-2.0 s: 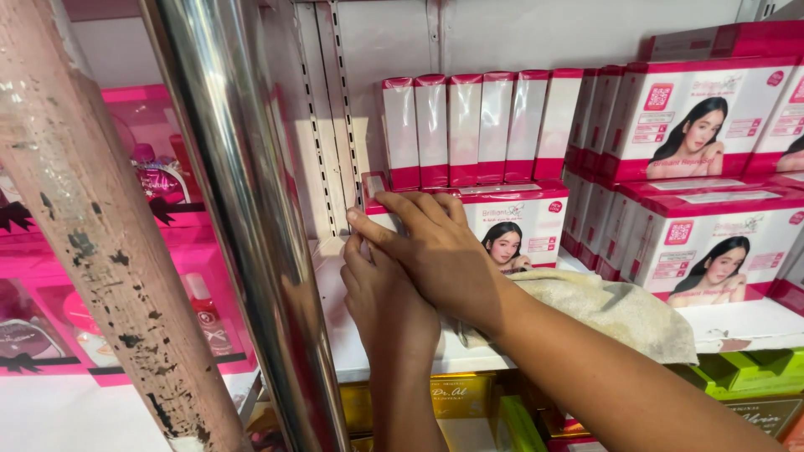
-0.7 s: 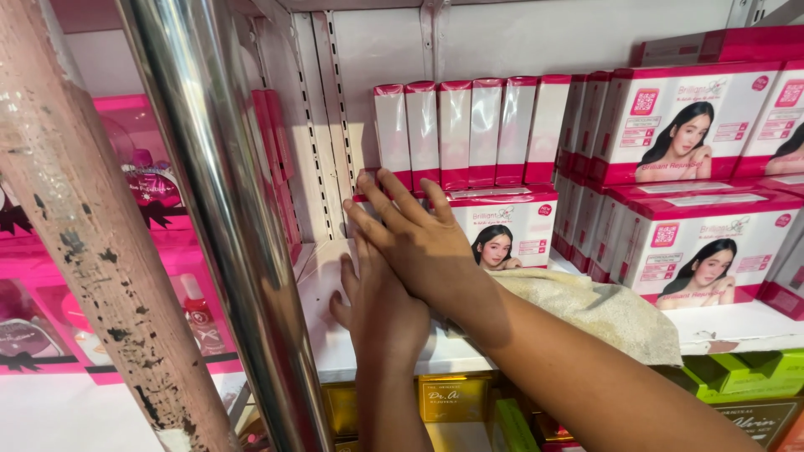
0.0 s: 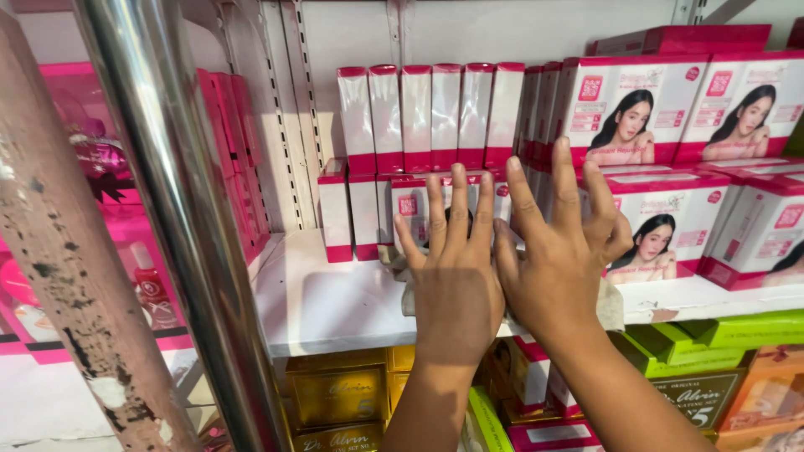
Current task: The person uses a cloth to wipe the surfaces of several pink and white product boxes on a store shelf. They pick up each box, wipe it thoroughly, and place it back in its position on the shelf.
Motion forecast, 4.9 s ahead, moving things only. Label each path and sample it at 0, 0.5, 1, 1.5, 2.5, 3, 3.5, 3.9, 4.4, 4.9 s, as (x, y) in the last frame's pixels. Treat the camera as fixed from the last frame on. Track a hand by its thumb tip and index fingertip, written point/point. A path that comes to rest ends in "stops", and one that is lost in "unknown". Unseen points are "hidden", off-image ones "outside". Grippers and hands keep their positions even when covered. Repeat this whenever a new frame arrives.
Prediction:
beige cloth: (509, 301) (509, 301) (509, 301) (509, 301) (509, 301) (509, 301) (481, 308) (524, 312) (484, 243) (473, 227)
pink and white product box: (660, 231) (660, 231) (660, 231) (660, 231) (668, 218) (564, 151) (475, 183) (471, 191) (484, 212) (486, 215)
left hand: (494, 237)/(485, 177) (505, 232)/(476, 176) (527, 232)/(502, 175) (681, 216)/(617, 153) (668, 226)/(622, 199) (545, 171)/(496, 153) (445, 195)/(414, 181) (440, 200)/(408, 192) (441, 208)/(422, 210) (422, 206)/(422, 197)
right hand: (499, 227)/(507, 169) (509, 226)/(525, 166) (527, 230)/(552, 164) (703, 222)/(715, 158) (690, 220)/outside (672, 239)/(745, 201) (481, 305)/(469, 256) (559, 329)/(530, 289) (485, 298)/(496, 235) (451, 293)/(431, 237)

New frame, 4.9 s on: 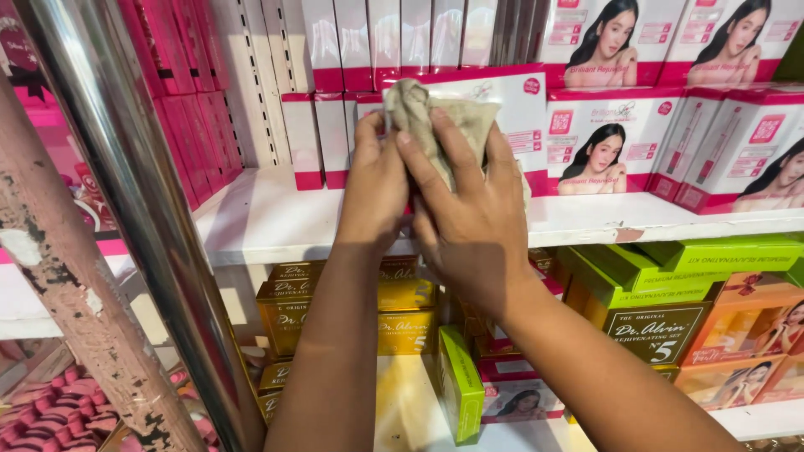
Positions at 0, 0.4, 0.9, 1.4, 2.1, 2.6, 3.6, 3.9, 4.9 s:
beige cloth: (446, 132) (472, 109) (517, 86) (546, 106) (468, 122) (467, 153) (508, 146) (650, 121) (565, 191)
pink and white product box: (467, 138) (458, 124) (457, 139) (453, 132) (440, 105) (436, 115) (488, 96) (566, 88) (455, 148)
left hand: (397, 119)/(399, 114) (391, 115)/(400, 111) (411, 122)/(413, 108) (384, 120)/(403, 126) (364, 115)/(407, 109) (388, 122)/(397, 118) (405, 122)/(469, 110) (415, 121)/(420, 103) (390, 124)/(407, 142)
right hand: (424, 205)/(401, 138) (451, 184)/(434, 122) (545, 81)/(551, 9) (557, 83)/(546, 41) (444, 188)/(451, 137) (462, 178)/(462, 142) (464, 181)/(526, 100) (598, 126)/(631, 94) (577, 133)/(572, 147)

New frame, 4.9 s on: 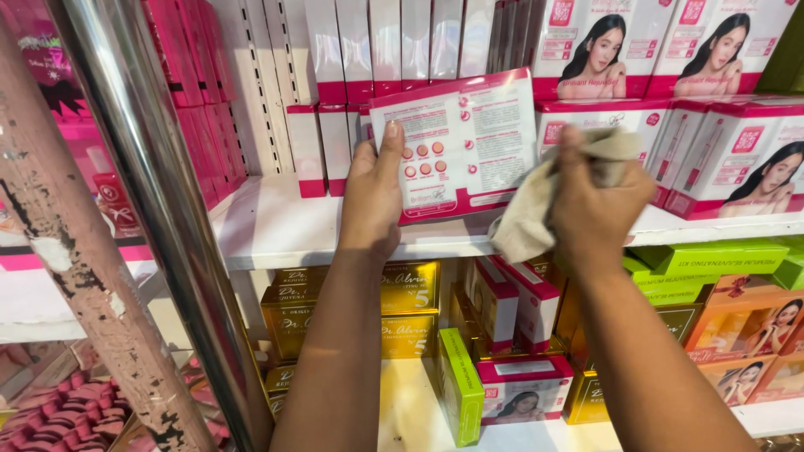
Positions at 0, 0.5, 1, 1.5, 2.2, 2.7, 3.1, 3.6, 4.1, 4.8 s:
beige cloth: (559, 188) (491, 101) (527, 135) (507, 114) (493, 133) (513, 126) (500, 131) (489, 125) (437, 139) (510, 135)
pink and white product box: (452, 148) (445, 168) (462, 164) (453, 167) (442, 166) (452, 171) (450, 172) (443, 172) (430, 174) (397, 117)
left hand: (389, 125)/(406, 143) (388, 130)/(388, 139) (398, 124)/(416, 138) (389, 119)/(416, 144) (437, 153)/(428, 133) (446, 163)/(435, 138) (446, 165)/(436, 134) (446, 162)/(434, 131) (415, 144)/(417, 138) (323, 118)/(346, 103)
right hand: (571, 133)/(565, 147) (513, 94)/(600, 63) (530, 119)/(558, 88) (502, 132)/(533, 88) (490, 139)/(504, 92) (519, 136)/(532, 94) (510, 142)/(521, 95) (496, 147)/(499, 103) (454, 179)/(460, 108) (522, 143)/(575, 114)

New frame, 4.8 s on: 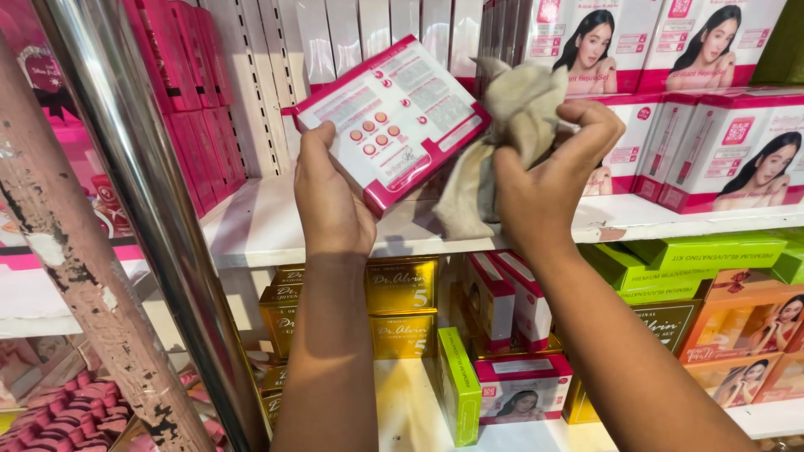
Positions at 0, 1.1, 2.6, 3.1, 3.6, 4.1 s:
beige cloth: (505, 138) (476, 170) stops
pink and white product box: (392, 123) (302, 56) (291, 46) stops
left hand: (321, 125)/(344, 111) (339, 66)/(287, 65) (288, 84)/(279, 61) (307, 118)/(280, 73) (318, 142)/(283, 81) (318, 132)/(290, 82)
right hand: (515, 147)/(565, 118) (330, 162)/(332, 49) (300, 122)/(292, 70) (310, 130)/(287, 66) (313, 141)/(292, 79) (312, 143)/(296, 79)

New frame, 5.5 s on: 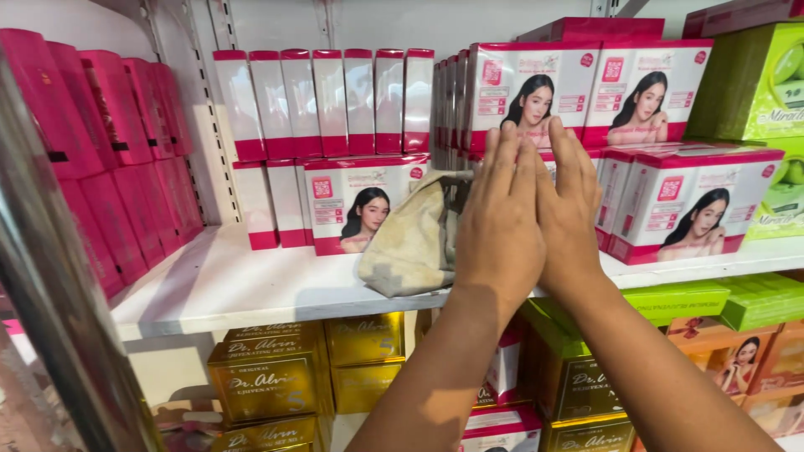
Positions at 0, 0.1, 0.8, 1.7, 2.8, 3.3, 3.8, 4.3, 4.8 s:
beige cloth: (415, 239) (415, 239) (415, 239) (415, 239) (415, 239) (443, 233) (415, 204) (405, 196) (492, 156)
pink and white product box: (528, 201) (528, 201) (528, 201) (548, 201) (357, 158) (342, 185) (400, 222) (402, 225) (423, 228)
left hand: (522, 191)/(525, 135) (536, 189)/(537, 136) (532, 215)/(485, 167) (539, 193)/(500, 185) (287, 176)/(294, 172) (265, 195)/(278, 195) (350, 195)/(358, 207) (351, 203)/(361, 214) (368, 208)/(374, 213)
right hand: (517, 192)/(529, 141) (526, 192)/(539, 142) (530, 218)/(546, 141) (558, 203)/(586, 138) (456, 231)/(476, 194) (441, 254)/(453, 208) (387, 268)/(385, 209) (389, 258)/(375, 201) (530, 151)/(541, 103)

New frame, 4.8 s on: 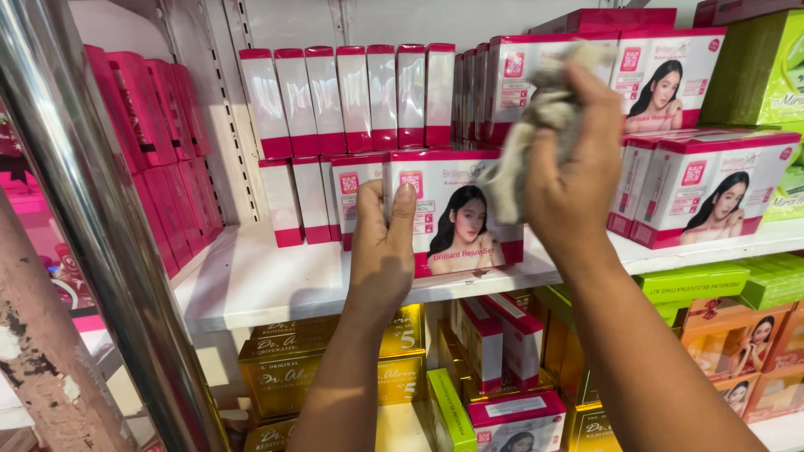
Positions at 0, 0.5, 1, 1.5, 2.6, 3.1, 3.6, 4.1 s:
beige cloth: (534, 132) (481, 175) (500, 231) (421, 202) (470, 185) (560, 221) (551, 185) (463, 190)
pink and white product box: (452, 211) (449, 212) (437, 212) (442, 187) (440, 171) (481, 167) (421, 203) (419, 224)
left hand: (406, 189)/(408, 195) (408, 190)/(409, 194) (387, 191)/(384, 216) (365, 192)/(380, 208) (386, 201)/(421, 191) (357, 186)/(371, 169) (355, 187)/(377, 202) (371, 193)/(390, 215)
right hand: (568, 127)/(582, 78) (484, 157)/(484, 128) (513, 204)/(523, 178) (415, 260)/(411, 214) (429, 233)/(457, 134) (544, 192)/(572, 112) (536, 171)/(621, 146) (440, 194)/(449, 145)

